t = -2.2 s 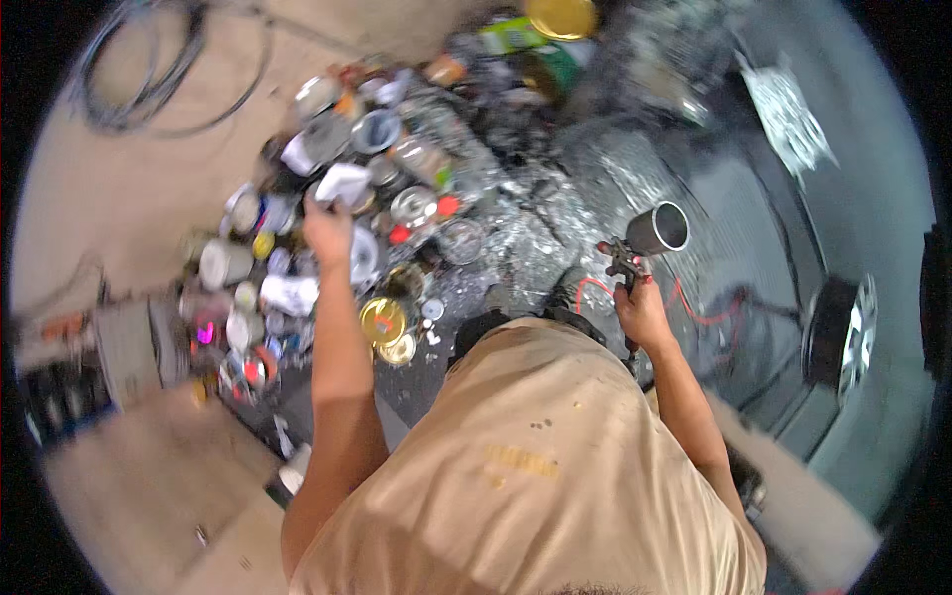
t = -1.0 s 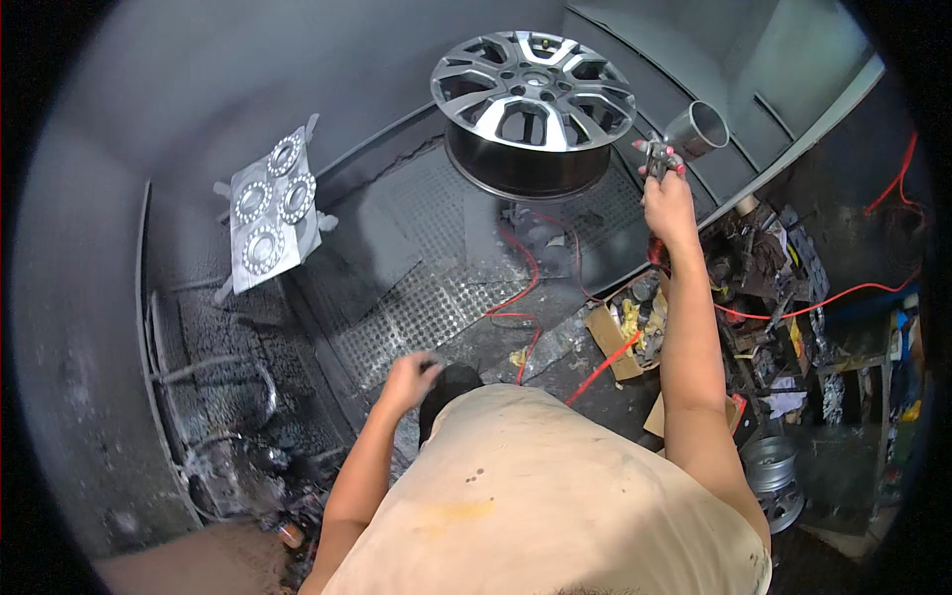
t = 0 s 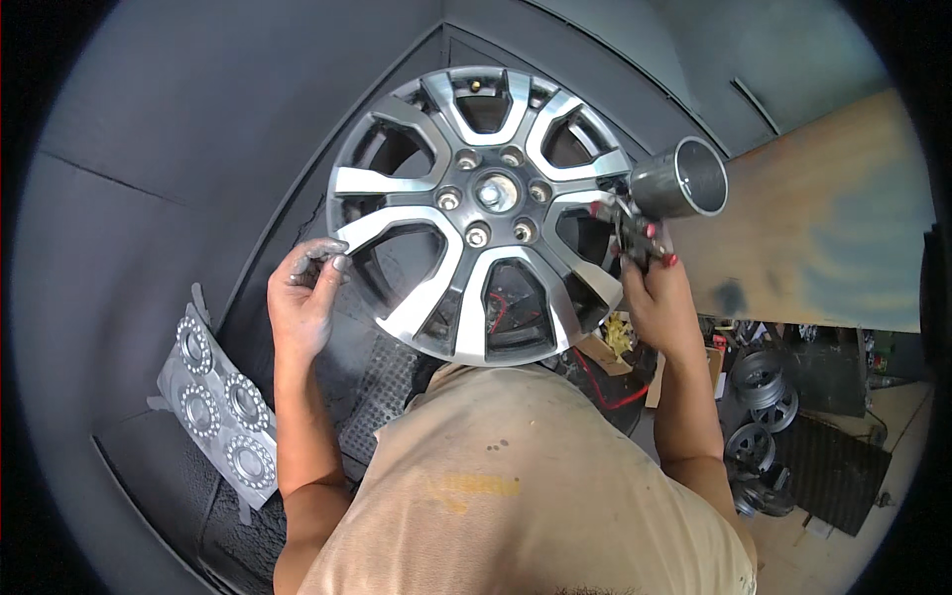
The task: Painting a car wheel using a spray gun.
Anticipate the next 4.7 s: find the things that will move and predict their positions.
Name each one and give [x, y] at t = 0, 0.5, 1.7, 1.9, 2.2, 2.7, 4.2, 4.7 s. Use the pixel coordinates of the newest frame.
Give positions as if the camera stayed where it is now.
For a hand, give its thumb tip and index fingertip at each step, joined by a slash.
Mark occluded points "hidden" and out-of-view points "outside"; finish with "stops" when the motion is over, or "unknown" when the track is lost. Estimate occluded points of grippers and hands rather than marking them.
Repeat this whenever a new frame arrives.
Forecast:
metal spray gun with paint cup: [652, 211] [707, 284] [741, 305] [747, 302] [738, 264] [685, 258] [714, 278] [689, 269]
silver and dark grey alloy car wheel: [494, 196] [546, 228] [468, 185] [468, 188] [467, 190] [458, 189] [453, 186] [448, 182]
left hand: [342, 258]/[346, 249] [582, 445]/[599, 432] [471, 337]/[485, 340] [467, 338]/[482, 343] [452, 337]/[465, 345] [411, 326]/[420, 327] [403, 314]/[414, 317] [380, 299]/[398, 292]
right hand: [634, 259]/[624, 249] [682, 347]/[670, 333] [714, 341]/[713, 340] [721, 331]/[722, 331] [712, 294]/[711, 298] [663, 301]/[666, 316] [684, 310]/[690, 316] [666, 307]/[664, 318]

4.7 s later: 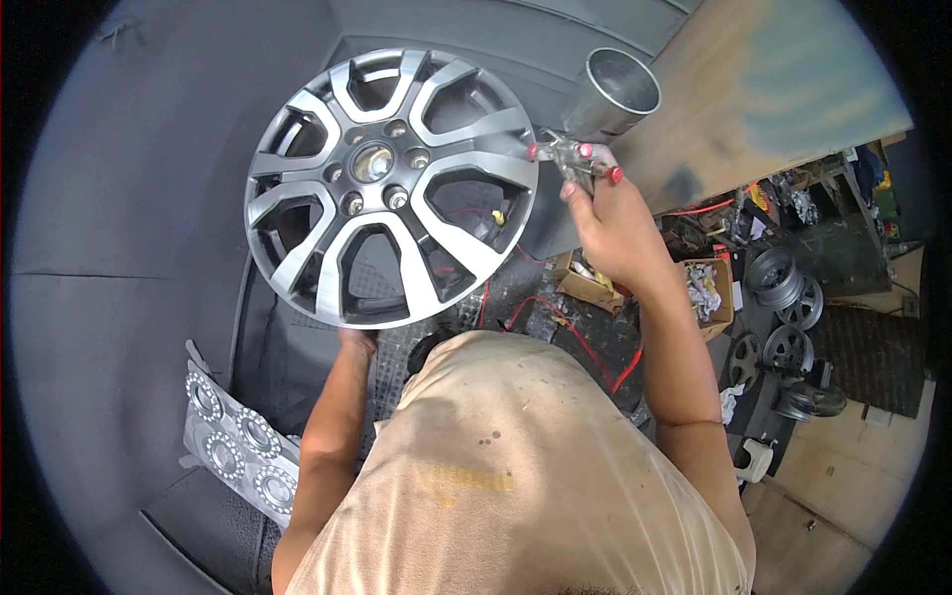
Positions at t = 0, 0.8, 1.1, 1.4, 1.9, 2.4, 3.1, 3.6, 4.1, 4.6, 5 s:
metal spray gun with paint cup: [588, 138] [626, 107] [569, 129] [570, 102] [638, 118] [572, 127] [599, 140] [599, 142] [578, 148] [618, 137] [609, 133]
left hand: [344, 294]/[361, 284] [359, 294]/[368, 291] [343, 293]/[358, 287] [402, 304]/[420, 304] [357, 289]/[372, 289] [383, 304]/[399, 301] [337, 290]/[348, 285] [396, 315]/[413, 312] [345, 295]/[353, 288] [394, 309]/[414, 307] [353, 293]/[359, 286]
right hand: [575, 185]/[588, 202] [600, 145]/[616, 163] [563, 177]/[579, 192] [555, 156]/[568, 168] [621, 156]/[629, 171] [560, 173]/[577, 195] [584, 184]/[595, 203] [578, 184]/[592, 205] [569, 193]/[581, 213] [596, 178]/[604, 198] [596, 177]/[608, 198]

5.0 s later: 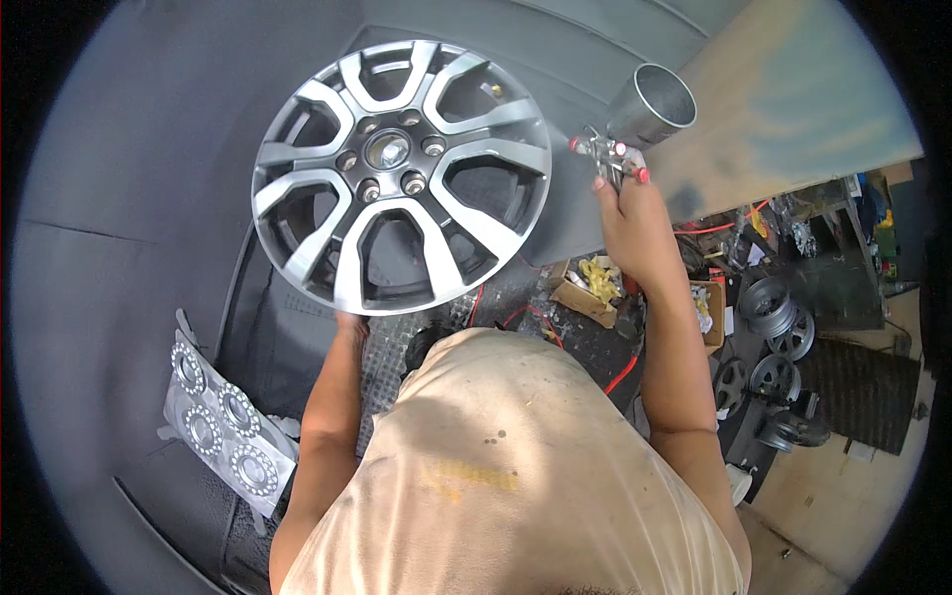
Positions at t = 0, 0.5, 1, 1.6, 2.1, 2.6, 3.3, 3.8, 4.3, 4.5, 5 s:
metal spray gun with paint cup: [622, 140] [567, 169] [521, 277] [545, 192] [526, 281] [536, 194] [527, 229] [515, 214] [505, 243] [532, 191] [484, 250]
silver and dark grey alloy car wheel: [391, 156] [395, 149] [393, 148] [396, 148] [400, 146] [400, 146] [405, 142] stops
left hand: [348, 277]/[355, 271] [383, 298]/[396, 290] [383, 304]/[388, 296] [411, 299]/[423, 301] [412, 303]/[420, 298] [375, 295]/[382, 288] [413, 306]/[421, 301] [387, 293]/[395, 289] [432, 306]/[439, 305] [388, 299]/[399, 291] [401, 299]/[404, 289]
right hand: [605, 182]/[615, 204] [564, 219]/[562, 225] [539, 323]/[527, 300] [545, 255]/[542, 224] [536, 332]/[529, 315] [538, 256]/[536, 229] [527, 293]/[523, 272] [520, 276]/[522, 261] [516, 303]/[514, 283] [527, 253]/[524, 229] [495, 304]/[512, 309]

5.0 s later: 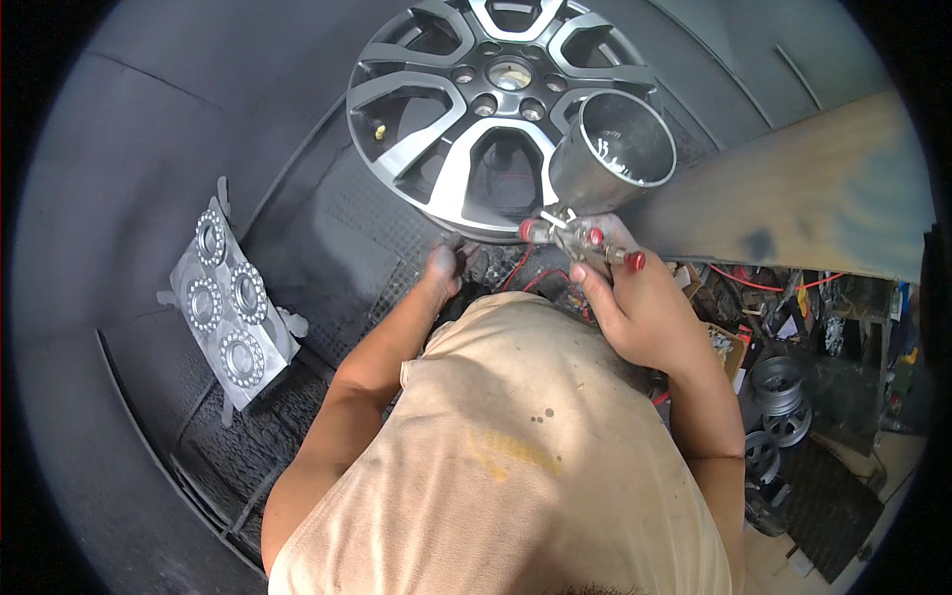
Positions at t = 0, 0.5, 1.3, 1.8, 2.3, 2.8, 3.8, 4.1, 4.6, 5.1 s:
metal spray gun with paint cup: [589, 213] [657, 162] [591, 213] [604, 172] [635, 164] [695, 127] [652, 76] [627, 57] [680, 105] [758, 184]
silver and dark grey alloy car wheel: [509, 85] [505, 84] [508, 87] [507, 88] [505, 90] [510, 92] [516, 100] [522, 99] [520, 96] [485, 84]
left hand: [456, 238]/[461, 229] [454, 238]/[464, 234] [479, 247]/[485, 245] [439, 232]/[448, 228] [477, 265]/[482, 269] [460, 288]/[453, 289] [406, 188]/[411, 185] [465, 249]/[473, 246] [398, 199]/[406, 202] [494, 249]/[507, 255]
right hand: [585, 268]/[592, 280] [636, 212]/[642, 202] [586, 273]/[583, 250] [596, 232]/[597, 208] [619, 224]/[609, 201] [670, 181]/[651, 168] [647, 129]/[662, 140] [614, 109]/[628, 115] [659, 145]/[676, 169] [731, 212]/[731, 231]

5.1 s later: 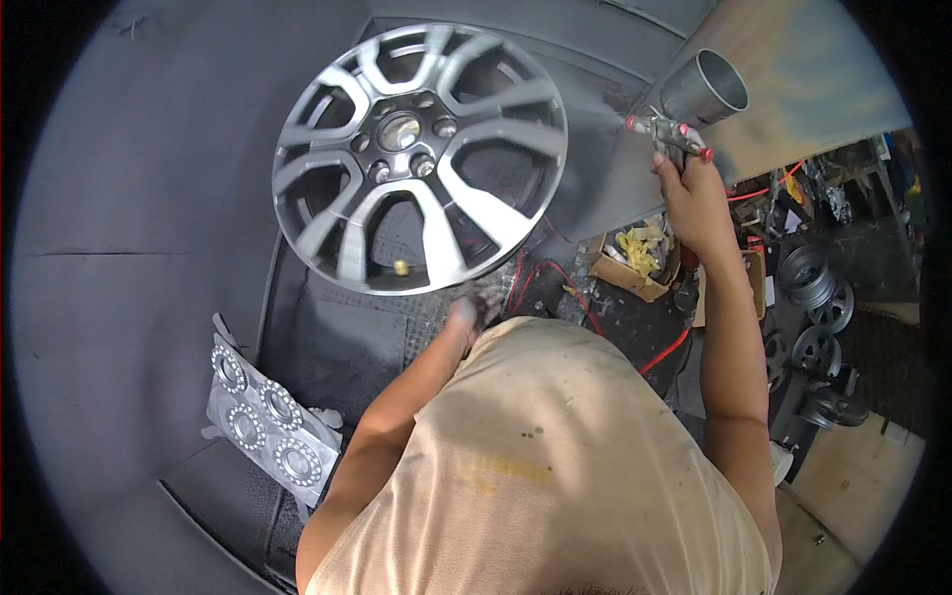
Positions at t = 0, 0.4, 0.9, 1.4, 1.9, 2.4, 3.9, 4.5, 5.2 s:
metal spray gun with paint cup: [678, 122] [674, 178] [648, 217] [594, 246] [442, 247] [331, 168] outside outside outside
silver and dark grey alloy car wheel: [405, 138] [406, 142] [415, 137] [412, 131] [428, 134] [451, 133] stops
left hand: [475, 283]/[489, 283] [398, 280]/[410, 276] [516, 315]/[523, 314] [494, 331]/[489, 335] [461, 285]/[470, 283] [449, 289]/[455, 283] [370, 257]/[382, 253] [364, 238]/[371, 235] [413, 278]/[421, 276]
right hand: [662, 164]/[671, 182] [656, 215]/[667, 233] [638, 256]/[646, 268] [593, 291]/[608, 293] [472, 288]/[471, 269] [349, 212]/[372, 208] [400, 25]/[422, 27] [380, 11]/[406, 10] [413, 2]/[430, 1]

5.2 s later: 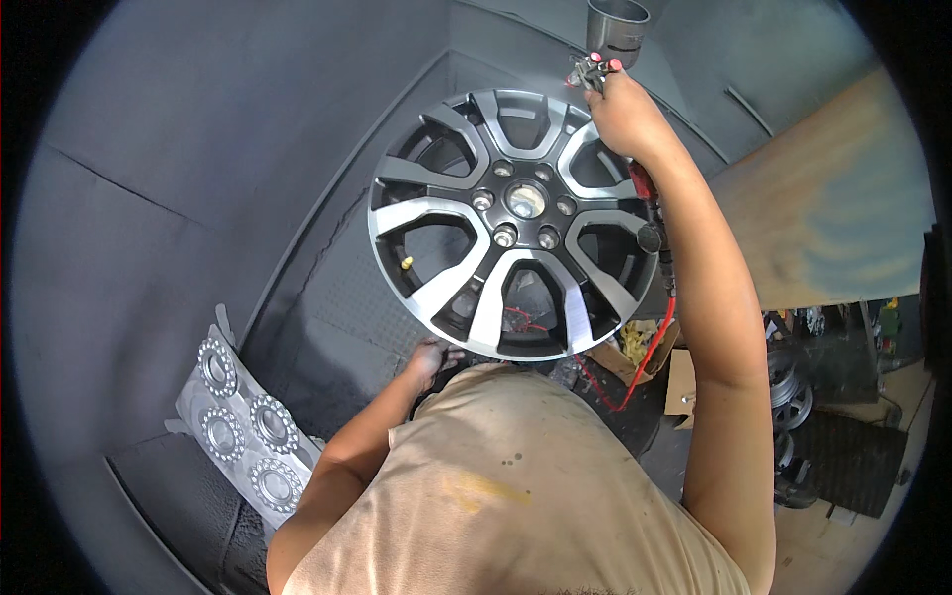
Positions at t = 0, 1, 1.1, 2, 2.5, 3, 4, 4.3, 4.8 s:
metal spray gun with paint cup: [604, 64] [564, 62] [569, 61] [551, 65] [564, 71] [561, 67] [547, 71] [564, 73] [580, 75]
left hand: [448, 339]/[456, 339] [436, 336]/[444, 332] [446, 342]/[453, 340] [431, 328]/[438, 327] [466, 350]/[467, 346] [421, 332]/[423, 332] [466, 366]/[460, 360] [457, 366]/[452, 363] [454, 364]/[453, 364]
right hand: [590, 92]/[597, 95] [551, 94]/[567, 98] [555, 94]/[570, 98] [540, 94]/[560, 103] [554, 103]/[567, 106] [551, 97]/[570, 105] [539, 105]/[554, 110] [551, 103]/[572, 110] [568, 105]/[582, 110]

